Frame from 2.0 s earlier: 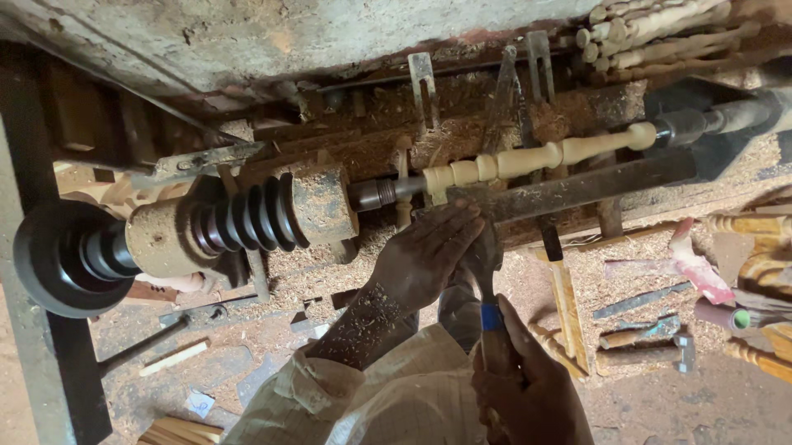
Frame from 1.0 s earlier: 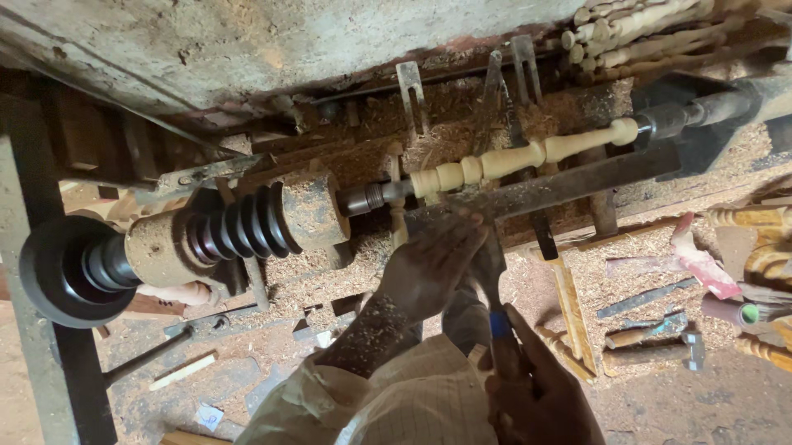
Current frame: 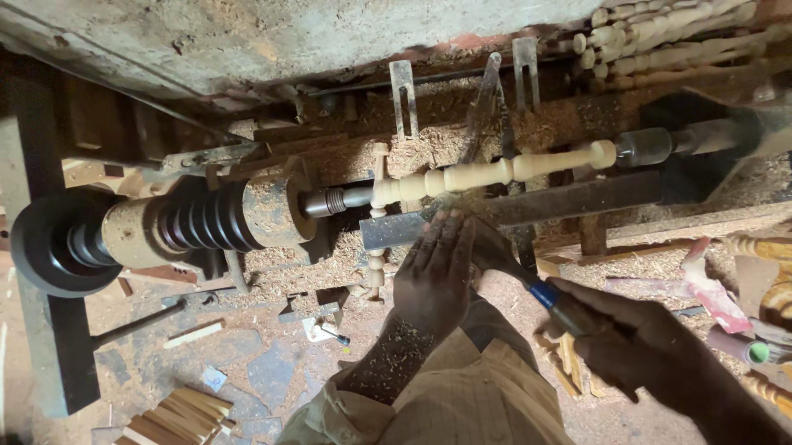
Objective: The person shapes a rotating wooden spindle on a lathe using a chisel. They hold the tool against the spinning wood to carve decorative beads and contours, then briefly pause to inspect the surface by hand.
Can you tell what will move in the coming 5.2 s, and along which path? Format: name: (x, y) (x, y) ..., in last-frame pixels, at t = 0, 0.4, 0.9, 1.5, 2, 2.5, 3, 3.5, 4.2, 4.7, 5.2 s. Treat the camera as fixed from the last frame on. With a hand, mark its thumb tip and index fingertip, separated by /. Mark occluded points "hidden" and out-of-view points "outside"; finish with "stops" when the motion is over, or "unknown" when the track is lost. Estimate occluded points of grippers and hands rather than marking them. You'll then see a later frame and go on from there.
wide chisel with blue-banded wooden handle: (535, 288) (540, 283) (494, 310) (533, 311) (488, 313) (463, 314) (435, 309) (454, 307) (436, 303) (425, 299) (420, 295)
left hand: (470, 255)/(467, 221) (471, 257)/(469, 221) (442, 244)/(455, 225) (477, 271)/(475, 231) (463, 256)/(477, 226) (450, 247)/(466, 221) (446, 246)/(463, 224) (453, 244)/(473, 220) (444, 247)/(467, 217) (433, 247)/(461, 217) (441, 249)/(453, 217)
right hand: (585, 345)/(560, 283) (584, 335)/(556, 284) (501, 359)/(502, 317) (562, 365)/(548, 313) (483, 375)/(506, 315) (442, 368)/(473, 312) (406, 352)/(444, 305) (415, 359)/(437, 303) (400, 353)/(423, 305) (381, 347)/(444, 281) (394, 332)/(430, 297)

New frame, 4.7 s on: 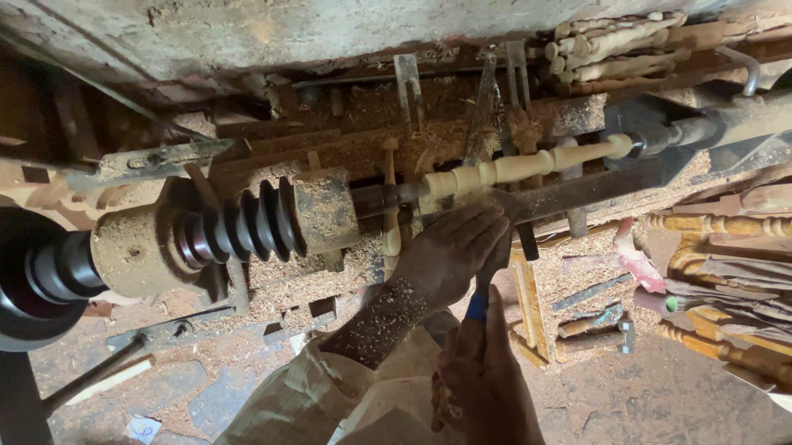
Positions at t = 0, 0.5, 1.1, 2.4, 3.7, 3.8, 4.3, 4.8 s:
wide chisel with blue-banded wooden handle: (478, 303) (463, 300) (536, 296) (472, 302) (477, 297) (475, 296) (543, 291) (529, 300)
left hand: (474, 250)/(502, 219) (480, 252)/(495, 220) (499, 243)/(522, 221) (475, 254)/(492, 227) (487, 245)/(510, 217) (484, 247)/(509, 217) (502, 246)/(527, 215) (495, 250)/(524, 217)
right hand: (449, 358)/(489, 283) (444, 342)/(463, 301) (544, 339)/(541, 301) (456, 339)/(471, 291) (449, 346)/(475, 295) (446, 351)/(468, 297) (553, 325)/(542, 294) (524, 337)/(522, 289)

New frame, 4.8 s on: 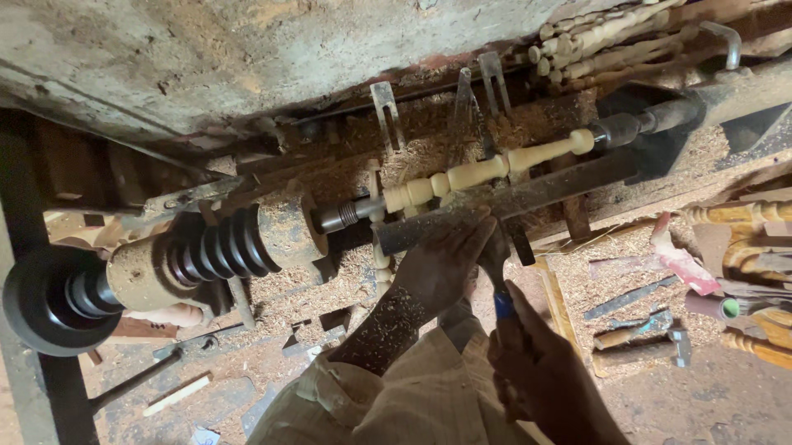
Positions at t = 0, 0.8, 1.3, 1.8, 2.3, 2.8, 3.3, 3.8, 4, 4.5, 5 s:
wide chisel with blue-banded wooden handle: (502, 300) (453, 298) (509, 288) (518, 284) (522, 280) (525, 281) (534, 280) (534, 277) (529, 277) (566, 277) (588, 251)
left hand: (469, 252)/(490, 218) (456, 258)/(472, 219) (469, 249)/(484, 209) (475, 234)/(479, 213) (479, 231)/(483, 206) (488, 234)/(493, 205) (481, 242)/(486, 211) (496, 242)/(488, 210) (488, 238)/(489, 206) (521, 241)/(517, 208) (522, 226)/(523, 195)
right hand: (495, 338)/(501, 290) (428, 331)/(471, 289) (502, 329)/(514, 268) (530, 331)/(519, 266) (537, 331)/(523, 262) (535, 330)/(525, 264) (547, 327)/(528, 261) (542, 322)/(522, 261) (544, 322)/(533, 264) (595, 319)/(576, 280) (627, 292)/(595, 243)

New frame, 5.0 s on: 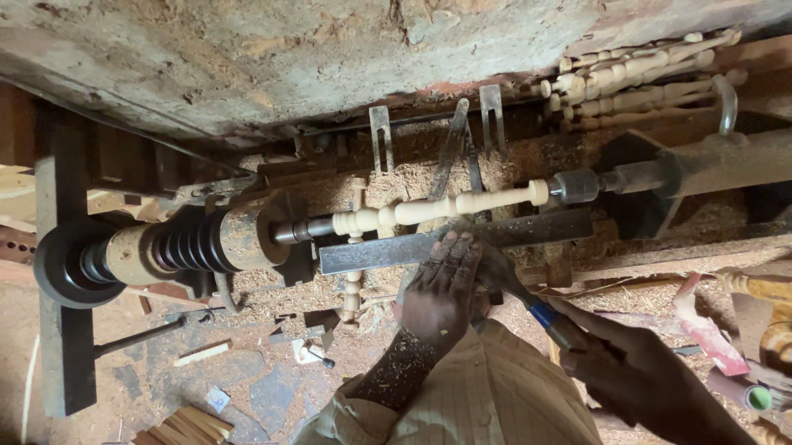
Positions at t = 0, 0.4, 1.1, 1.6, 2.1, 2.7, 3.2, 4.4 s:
wide chisel with blue-banded wooden handle: (537, 309) (566, 276) (534, 305) (545, 303) (515, 321) (475, 327) (505, 326) (505, 290)
left hand: (476, 271)/(474, 242) (495, 273)/(482, 242) (478, 277)/(471, 240) (493, 284)/(481, 245) (482, 274)/(500, 244) (474, 276)/(492, 249) (476, 274)/(498, 248) (498, 300)/(503, 262)
right hand: (569, 361)/(557, 302) (614, 303)/(589, 272) (569, 361)/(551, 305) (584, 352)/(573, 308) (514, 371)/(536, 328) (440, 379)/(461, 338) (498, 358)/(517, 322) (599, 381)/(573, 368)

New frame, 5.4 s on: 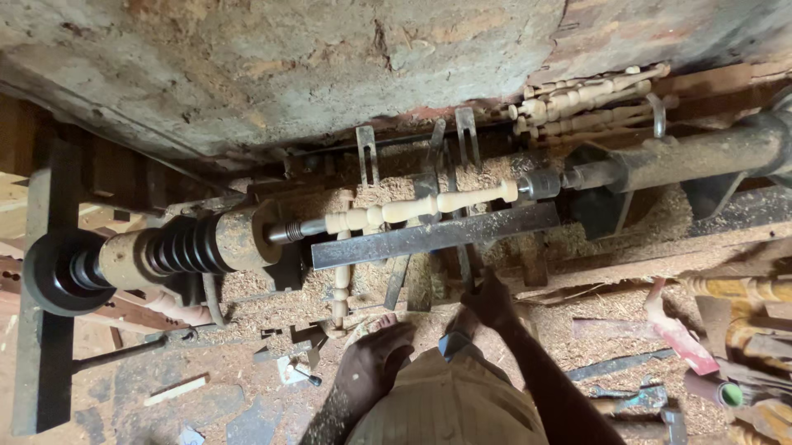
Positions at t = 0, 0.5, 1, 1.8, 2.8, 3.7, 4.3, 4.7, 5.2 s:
long dark steel turning gouge: (465, 260) (529, 355) (562, 355) (520, 349) (581, 353) (531, 357) (571, 356) (610, 326) (550, 349)
left hand: (412, 346)/(414, 332) (431, 324)/(433, 299) (497, 279)/(509, 252) (484, 267)/(500, 247) (504, 260)/(516, 246) (519, 255)/(528, 239) (420, 229)/(479, 220) (507, 243)/(515, 232) (504, 254)/(515, 241)
right hand: (454, 289)/(466, 262) outside (619, 439)/(618, 437) outside/(540, 439) outside/(657, 425) outside/(545, 402) outside/(638, 425) (689, 419)/(677, 366) outside/(596, 413)

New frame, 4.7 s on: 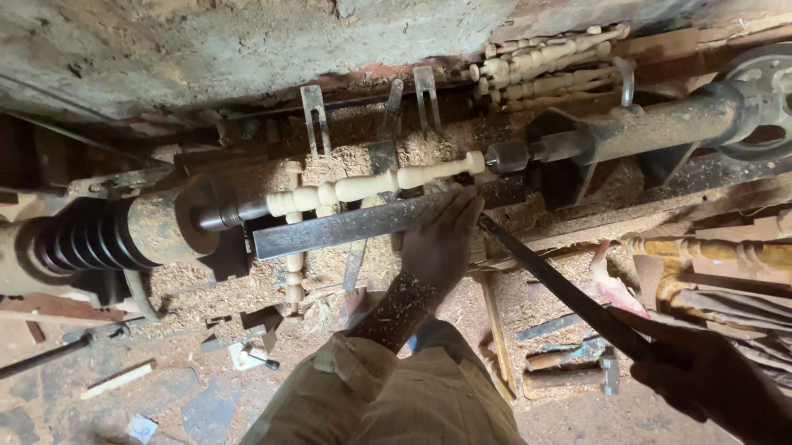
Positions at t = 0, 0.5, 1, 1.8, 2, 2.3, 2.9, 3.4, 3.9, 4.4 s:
long dark steel turning gouge: (567, 292) (510, 316) (471, 331) (518, 328) (538, 312) (552, 290) (544, 295) (540, 227) (492, 222) (492, 222)
left hand: (470, 214)/(479, 202) (468, 225)/(479, 212) (472, 226)/(491, 208) (487, 223)/(503, 207) (485, 218)/(498, 202) (485, 202)/(487, 194) (422, 279)/(417, 266) (377, 345)/(366, 329) (364, 288)/(335, 266) (378, 291)/(371, 290)
right hand: (631, 371)/(622, 322) (534, 412)/(548, 368) (456, 403)/(484, 365) (532, 429)/(548, 381) (590, 416)/(594, 368) (626, 371)/(620, 328) (623, 322)/(617, 296) (549, 287)/(563, 296) (502, 266)/(508, 253) (369, 270)/(360, 273)

